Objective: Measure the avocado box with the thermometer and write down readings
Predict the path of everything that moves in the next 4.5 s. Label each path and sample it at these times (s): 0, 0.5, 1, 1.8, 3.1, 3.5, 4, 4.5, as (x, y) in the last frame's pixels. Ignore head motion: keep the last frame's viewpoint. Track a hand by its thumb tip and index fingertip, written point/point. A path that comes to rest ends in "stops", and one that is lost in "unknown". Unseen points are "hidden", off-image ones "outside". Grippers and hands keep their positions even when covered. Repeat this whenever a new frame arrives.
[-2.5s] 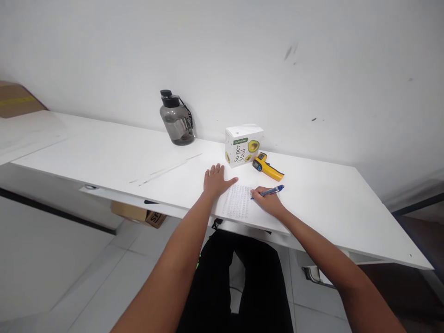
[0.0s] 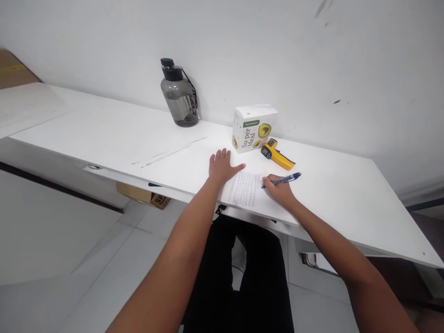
blue ballpoint pen: (282, 180) (289, 177) (287, 176) hidden (277, 183) (273, 184) (269, 187) (260, 188)
right hand: (263, 177)/(266, 187) (270, 167)/(270, 178) (269, 166)/(268, 179) unknown

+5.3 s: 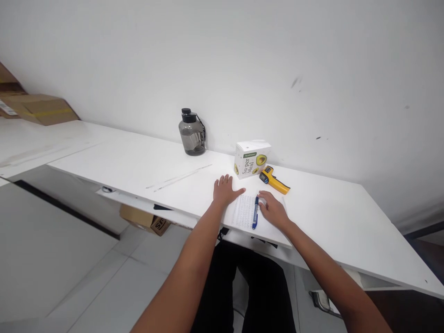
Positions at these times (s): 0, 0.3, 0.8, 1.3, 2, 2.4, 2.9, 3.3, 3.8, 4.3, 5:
yellow infrared thermometer: (272, 179) (272, 179) (271, 176) (268, 177) (271, 170) (269, 171) (271, 171) (272, 171) (272, 171) (269, 172) (260, 176)
white avocado Super Meal box: (252, 159) (252, 159) (252, 159) (252, 159) (251, 156) (248, 155) (256, 155) (256, 156) (256, 157) (248, 153) (246, 150)
right hand: (261, 203)/(255, 197) (265, 207)/(256, 209) (269, 187)/(273, 173) (272, 185)/(272, 176) (267, 177)/(269, 173) (264, 177)/(267, 176) (265, 175)/(268, 176) (267, 177)/(269, 176) (267, 178)/(269, 178) (264, 177)/(266, 174) (259, 182)/(260, 174)

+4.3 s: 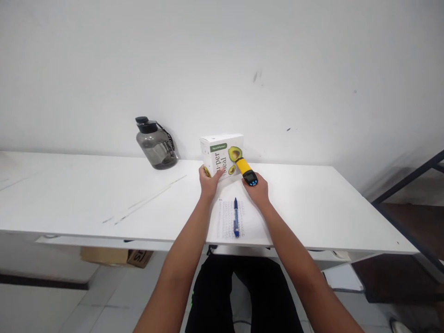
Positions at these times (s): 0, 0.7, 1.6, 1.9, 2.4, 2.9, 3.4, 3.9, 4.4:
yellow infrared thermometer: (248, 173) (240, 179) (245, 174) (259, 169) (257, 169) (254, 169) (248, 172) (250, 178) (249, 177)
left hand: (223, 168)/(209, 165) (218, 166)/(206, 163) (219, 167)/(204, 164) (223, 171)/(207, 165) (227, 175)/(213, 171) (228, 176)/(212, 171) (227, 177)/(211, 169) (225, 175)/(202, 164) (229, 210)/(226, 196)
right hand: (244, 180)/(246, 175) (239, 185)/(239, 177) (242, 180)/(245, 176) (250, 174)/(257, 170) (249, 178)/(255, 170) (248, 177)/(254, 171) (246, 182)/(252, 171) (248, 185)/(251, 177) (246, 185)/(250, 177)

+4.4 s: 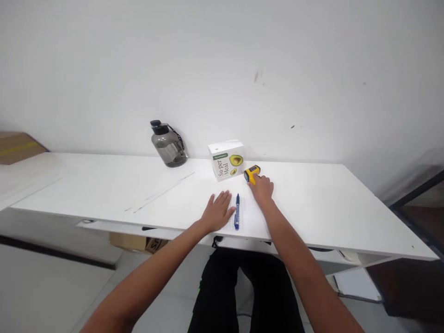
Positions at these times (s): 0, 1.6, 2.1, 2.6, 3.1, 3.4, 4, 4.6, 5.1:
blue ballpoint pen: (237, 212) hidden (259, 202) (261, 202) (261, 203) (261, 202) (262, 202) (261, 202) (265, 201)

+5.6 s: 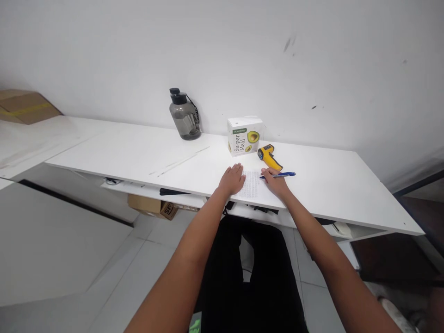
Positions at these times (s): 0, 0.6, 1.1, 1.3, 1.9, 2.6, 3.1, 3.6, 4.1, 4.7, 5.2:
blue ballpoint pen: (278, 175) (270, 181) (257, 171) (258, 171) (259, 169) (257, 172) stops
yellow infrared thermometer: (268, 157) (268, 157) (268, 157) (268, 157) (268, 157) (268, 157) (267, 153) (265, 153) (282, 140) (264, 143) (265, 143)
right hand: (262, 168)/(263, 178) (264, 171)/(261, 168) (266, 170)/(265, 166) (266, 170)/(266, 167) (267, 168)/(270, 166) (265, 170)/(264, 170) (264, 159)/(270, 158) (260, 159)/(268, 158) (269, 146)/(272, 143) (257, 152)/(260, 146) (256, 151)/(259, 153)

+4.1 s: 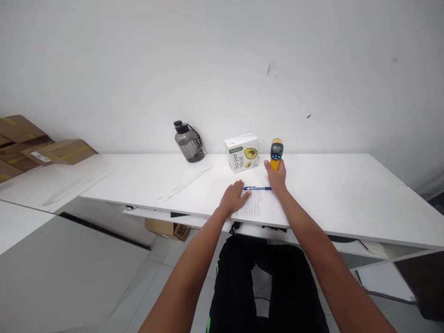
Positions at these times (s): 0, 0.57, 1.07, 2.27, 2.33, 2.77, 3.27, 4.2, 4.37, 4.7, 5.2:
yellow infrared thermometer: (276, 154) (258, 160) (260, 160) (256, 164) (257, 164) (257, 164) (257, 164) (257, 163) (258, 162) (267, 157) (279, 155)
left hand: (248, 191)/(244, 183) (234, 158)/(222, 158) (236, 157)/(228, 158) (235, 158)/(229, 157) (235, 158)/(230, 157) (235, 158)/(230, 158) (236, 158)/(230, 158) (236, 158)/(231, 158) (236, 158)/(231, 159) (239, 160)/(229, 159) (240, 162)/(229, 160)
right hand: (266, 160)/(270, 157) (255, 168)/(258, 160) (254, 167)/(259, 168) (255, 173)/(257, 169) (255, 173)/(257, 169) (255, 173)/(257, 168) (256, 174)/(257, 168) (256, 173)/(258, 169) (256, 171)/(258, 166) (263, 165)/(269, 159) (270, 160)/(274, 163)

